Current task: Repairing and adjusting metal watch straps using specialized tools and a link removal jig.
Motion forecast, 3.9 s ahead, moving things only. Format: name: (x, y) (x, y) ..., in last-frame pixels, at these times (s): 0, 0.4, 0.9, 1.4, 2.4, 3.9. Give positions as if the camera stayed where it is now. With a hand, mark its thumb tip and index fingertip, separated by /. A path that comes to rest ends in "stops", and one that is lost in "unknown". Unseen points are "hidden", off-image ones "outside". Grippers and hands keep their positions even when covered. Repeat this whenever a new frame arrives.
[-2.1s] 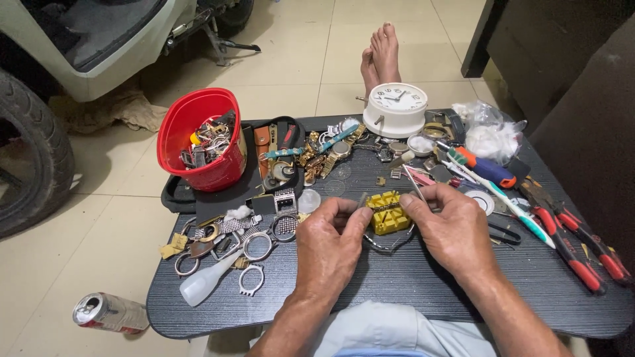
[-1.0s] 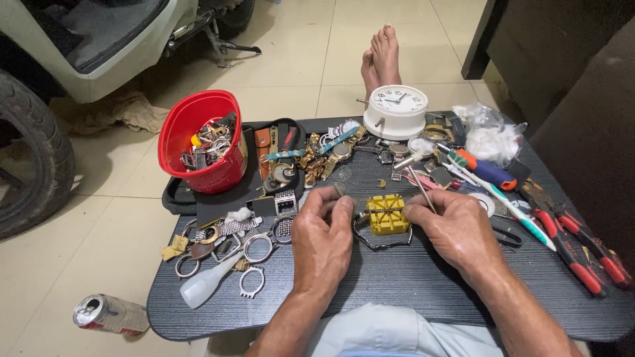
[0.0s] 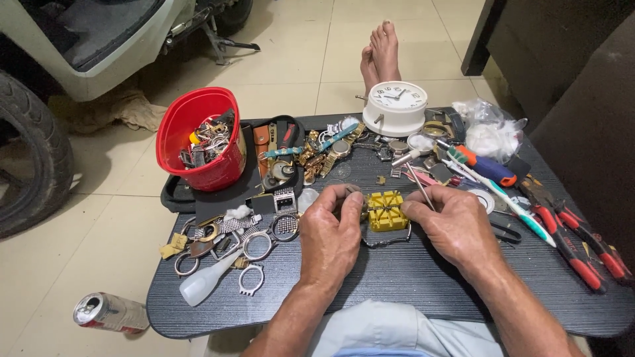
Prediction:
small watchmaker's hammer: (419, 184) (418, 184) (418, 185) (418, 184) (399, 196) (418, 182)
thin metal pin punch: (347, 192) (345, 193) (349, 192) (359, 195) (372, 193) (374, 198)
left hand: (353, 198)/(360, 196) (353, 199)/(359, 198) (355, 199)/(360, 199) (364, 202)/(365, 200) (368, 209)/(371, 199) (370, 210)/(372, 202)
right hand: (408, 212)/(408, 206) (407, 210)/(408, 206) (407, 211)/(410, 207) (409, 210)/(410, 210) (415, 211)/(406, 208) (418, 196)/(417, 209)

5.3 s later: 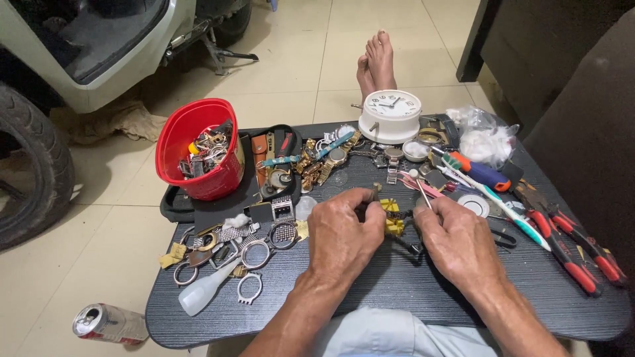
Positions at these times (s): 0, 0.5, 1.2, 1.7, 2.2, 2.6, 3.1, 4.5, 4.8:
yellow link removal jig: (391, 216) (393, 218) (393, 217) (393, 218) (392, 217) (393, 219) (396, 224) (378, 195) (375, 193)
dark metal watch strap: (405, 234) (408, 215) (407, 212) (400, 213) (397, 213) (395, 216) hidden (390, 218) (384, 221)
small watchmaker's hammer: (424, 194) (429, 190) (415, 175) (405, 193) (407, 188) (402, 197) (397, 184) (416, 192) (401, 193)
thin metal pin punch: (374, 194) (378, 195) (377, 194) (378, 195) (377, 196) (375, 201) (380, 209) hidden hidden
left hand: (372, 207)/(378, 203) (368, 211)/(374, 197) (369, 212)/(376, 200) (369, 212)/(376, 201) (369, 213)/(375, 204) (372, 216)/(376, 206) (380, 219)/(384, 208) (375, 219)/(366, 192) (376, 220)/(378, 210)
right hand: (423, 216)/(421, 230) (432, 202)/(423, 202) (431, 194)/(423, 185) (418, 209)/(416, 212) (419, 204)/(416, 210) (416, 210)/(412, 221) (388, 203)/(387, 209) (399, 208)/(397, 211) (385, 206)/(387, 212)

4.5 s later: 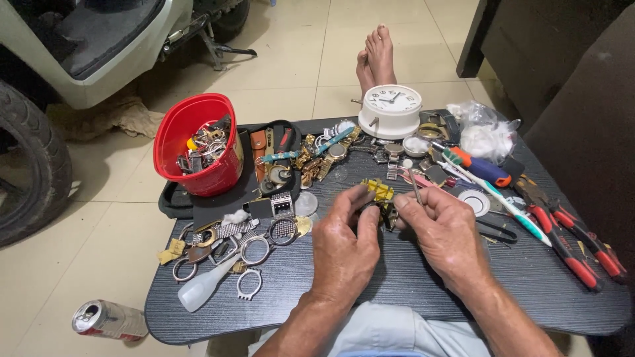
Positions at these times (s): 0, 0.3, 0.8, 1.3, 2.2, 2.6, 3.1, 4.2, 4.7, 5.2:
yellow link removal jig: (378, 191) (374, 189) (374, 191) (372, 187) (383, 195) (384, 197) stops
dark metal watch strap: (390, 214) (383, 218) (381, 217) (374, 214) (394, 220) (394, 222) (404, 210) (403, 200) (401, 198) (402, 194)
small watchmaker's hammer: (416, 188) (401, 190) (399, 180) (384, 176) (404, 172) (413, 165) (420, 184) (416, 169) (409, 172) (419, 157)
thin metal pin punch: hidden hidden hidden hidden (372, 185) (373, 188) (384, 180) stops
left hand: (375, 216)/(366, 189) (376, 216)/(377, 207) (367, 216)/(368, 195) (362, 213)/(373, 200) (369, 200)/(371, 193) (370, 202)/(371, 194) (380, 188)/(379, 182) stops
right hand: (399, 205)/(397, 208) (385, 202)/(387, 209) (384, 191)/(392, 199) (376, 186)/(383, 195) (417, 184)/(406, 185) (423, 184)/(416, 184) (424, 199)/(412, 199) (426, 183)/(418, 182) (421, 186)/(416, 197) (432, 174)/(426, 169)

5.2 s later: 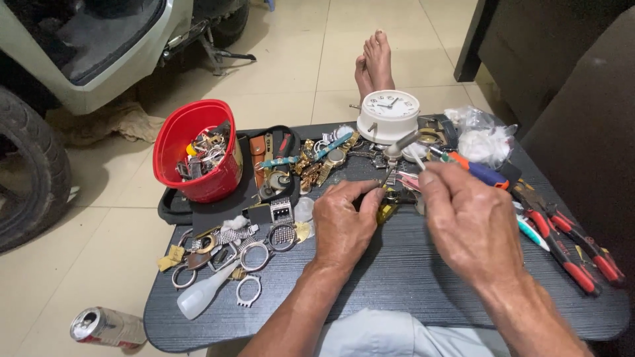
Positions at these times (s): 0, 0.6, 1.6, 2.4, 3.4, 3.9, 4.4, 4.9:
yellow link removal jig: (386, 204) (387, 209) (378, 193) (376, 193) (382, 190) stops
dark metal watch strap: (401, 198) (392, 204) (379, 211) (378, 208) (377, 206) (376, 207) (389, 209) (390, 210)
small watchmaker's hammer: (418, 162) (402, 166) (394, 171) (400, 177) (407, 174) (402, 179) (409, 176) (409, 175)
left hand: (377, 194)/(377, 187) (380, 195)/(381, 188) (370, 207)/(370, 193) (374, 206)/(367, 185) (373, 207)/(378, 193) (374, 209)/(375, 195) (366, 201)/(379, 183) (368, 205)/(378, 189)
right hand: (430, 178)/(424, 173) (391, 182)/(389, 180) (391, 184)/(386, 189) (395, 188)/(396, 197) (398, 185)/(397, 191) (394, 189)/(391, 195) (399, 188)/(399, 193) (401, 184)/(401, 189)

